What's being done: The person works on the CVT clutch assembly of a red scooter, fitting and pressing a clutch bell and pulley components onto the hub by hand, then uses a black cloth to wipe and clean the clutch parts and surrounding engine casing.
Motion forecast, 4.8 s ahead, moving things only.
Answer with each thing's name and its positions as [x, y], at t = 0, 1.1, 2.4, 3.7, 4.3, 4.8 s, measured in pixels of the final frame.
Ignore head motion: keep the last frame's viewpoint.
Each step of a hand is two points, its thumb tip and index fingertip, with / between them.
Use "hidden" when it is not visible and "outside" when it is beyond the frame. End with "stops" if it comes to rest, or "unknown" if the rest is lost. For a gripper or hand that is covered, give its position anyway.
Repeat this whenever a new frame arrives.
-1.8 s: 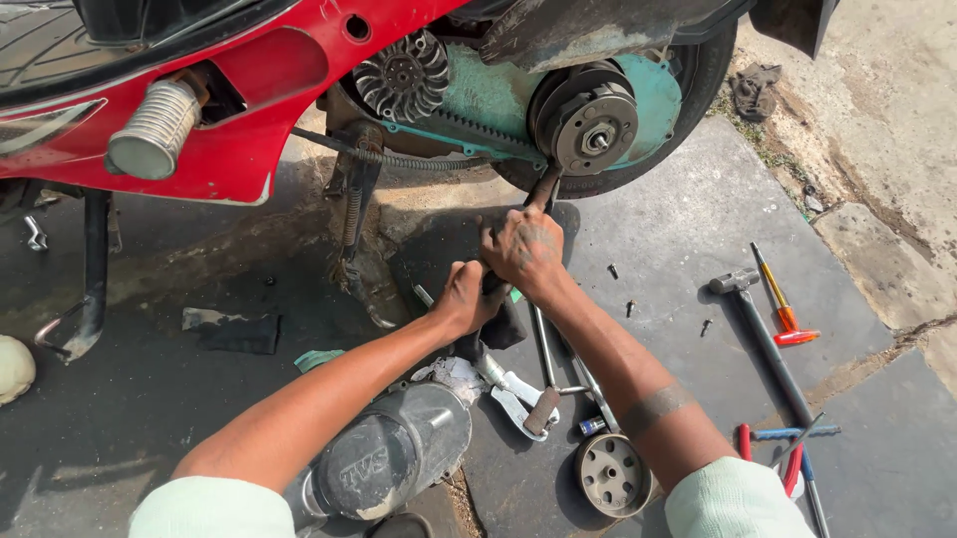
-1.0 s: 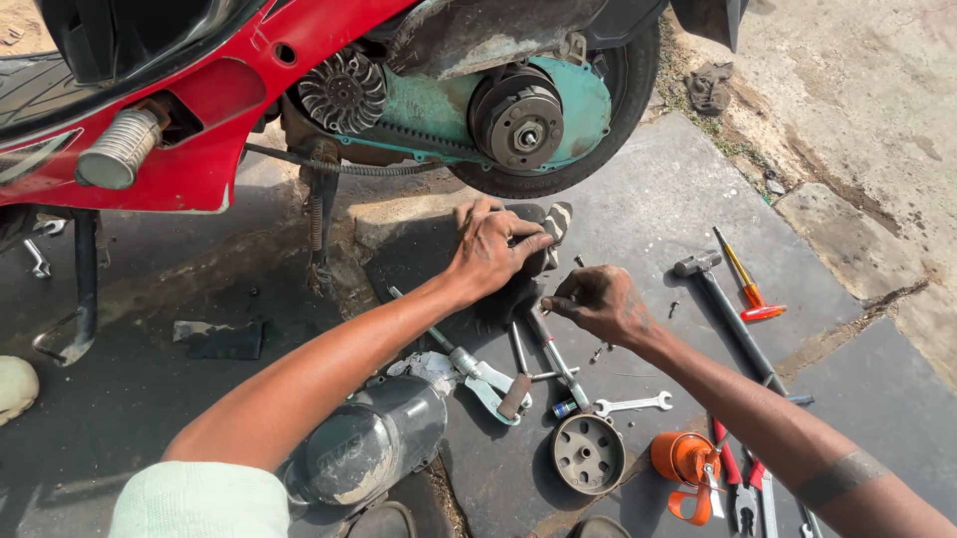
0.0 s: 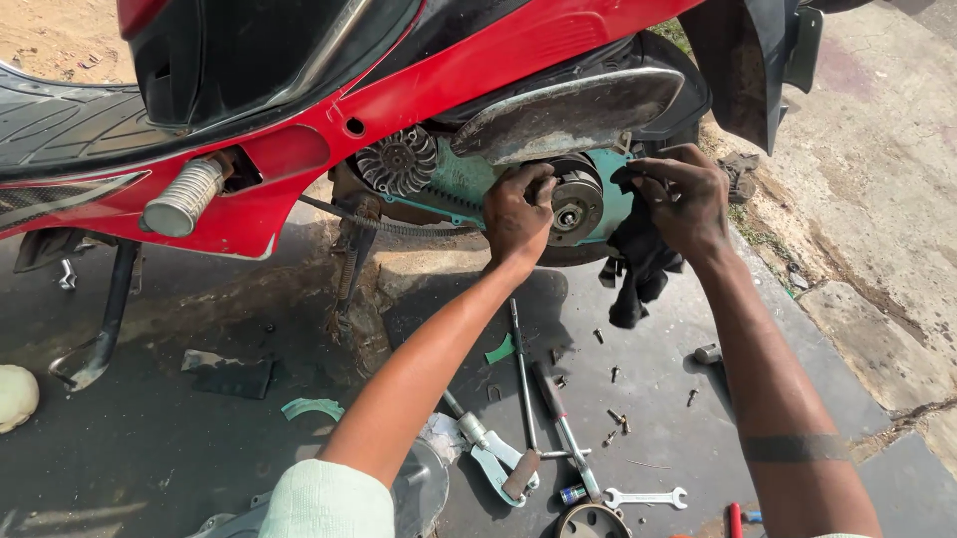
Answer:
black cloth with pale stripes: [640, 257] [589, 241] [596, 247] [596, 254] [603, 271] [604, 251]
left hand: [559, 182]/[554, 172] [551, 166]/[529, 162] [535, 179]/[513, 183] [586, 216]/[572, 177] [594, 205]/[568, 169] [558, 196]/[559, 163]
right hand: [634, 184]/[632, 165] [569, 160]/[581, 144] [580, 161]/[606, 147] [612, 201]/[591, 172] [641, 239]/[626, 222] [597, 178]/[580, 150]

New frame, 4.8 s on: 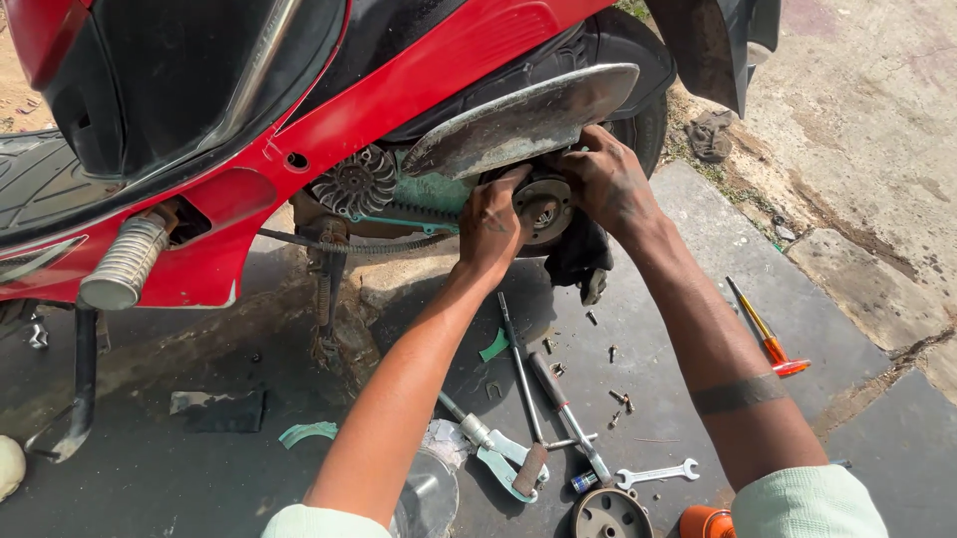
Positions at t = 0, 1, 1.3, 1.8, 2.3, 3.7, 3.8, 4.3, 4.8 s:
black cloth with pale stripes: [580, 254] [569, 253] [570, 254] [567, 256] [559, 267] [462, 303] [453, 305] [465, 362] [460, 368]
left hand: [526, 200]/[523, 165] [533, 196]/[510, 167] [509, 199]/[512, 181] [541, 205]/[517, 173] [545, 218]/[522, 180] [380, 143]/[352, 96] [377, 146]/[342, 95] [449, 376]/[456, 313] [397, 297]/[435, 265]
right hand: [563, 179]/[541, 153] [541, 160]/[552, 139] [535, 160]/[550, 125] [538, 156]/[550, 120] [559, 178]/[573, 181] [492, 199]/[489, 181] [508, 183]/[508, 171] [489, 334]/[470, 330] [480, 330]/[487, 313]

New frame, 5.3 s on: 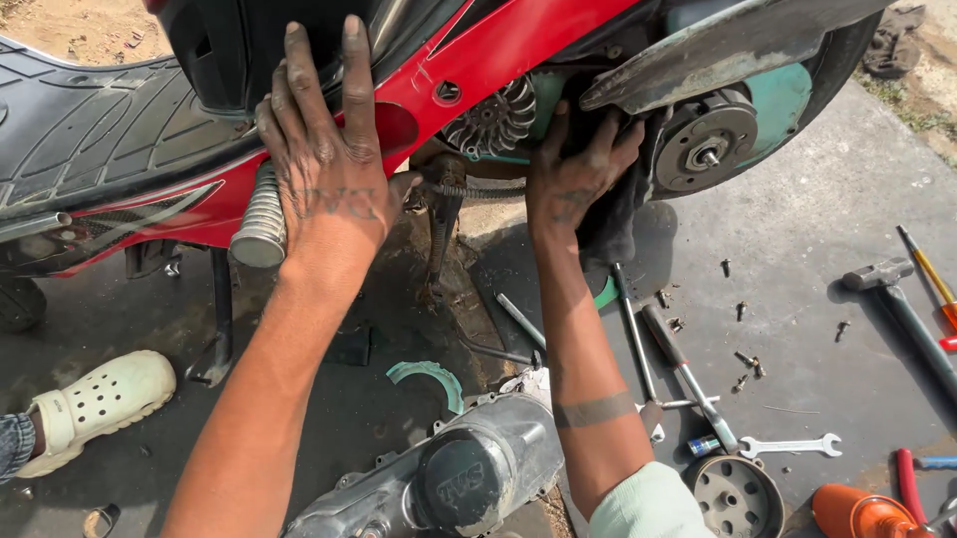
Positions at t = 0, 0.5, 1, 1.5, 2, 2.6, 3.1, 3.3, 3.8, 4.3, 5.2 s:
black cloth with pale stripes: [610, 194] [616, 177] [616, 148] [585, 211] [575, 244] [577, 239] [766, 184] [748, 203] [752, 185] [696, 236] [613, 245]
left hand: [418, 170]/[352, 49] [423, 161]/[381, 62] [400, 159]/[365, 54] [413, 176]/[358, 58] [411, 168]/[365, 66] [388, 169]/[357, 65] [412, 182]/[371, 65] [417, 181]/[382, 69] [408, 187]/[366, 80] [401, 186]/[374, 76] [385, 167]/[353, 70]
right hand: [561, 107]/[608, 106] [575, 134]/[582, 122] [588, 174]/[601, 170] [572, 191]/[604, 185] [564, 172]/[573, 163] [635, 249]/[630, 230] [824, 140]/[834, 117] [777, 118]/[779, 94] [816, 146]/[847, 116] [720, 223]/[740, 202] [679, 211]/[686, 204]

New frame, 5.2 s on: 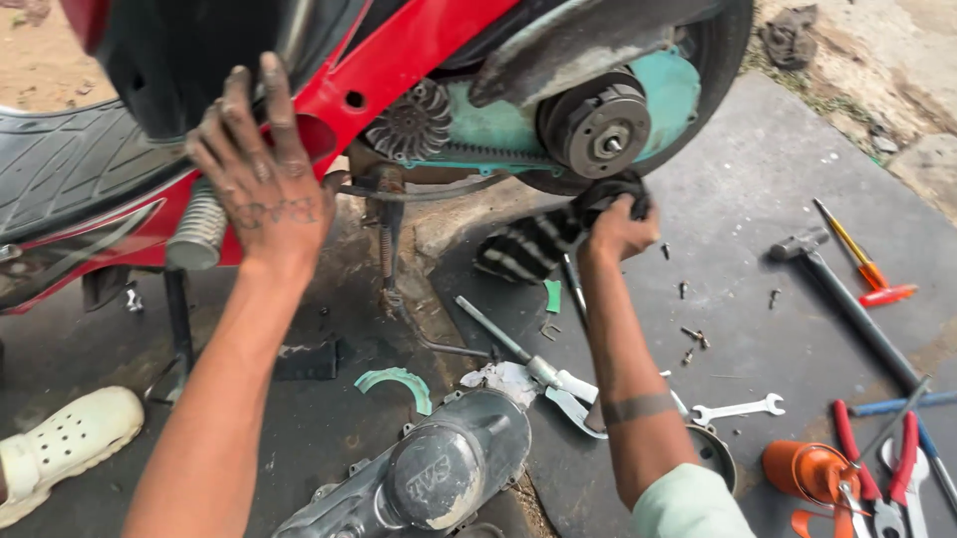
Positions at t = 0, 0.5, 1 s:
black cloth with pale stripes: [556, 232] [457, 273] [529, 321]
left hand: [315, 169]/[259, 75] [286, 163]/[265, 102] [500, 304]/[513, 280]
right hand: [612, 194]/[618, 187] [484, 259]/[471, 240] [562, 253]/[543, 260]

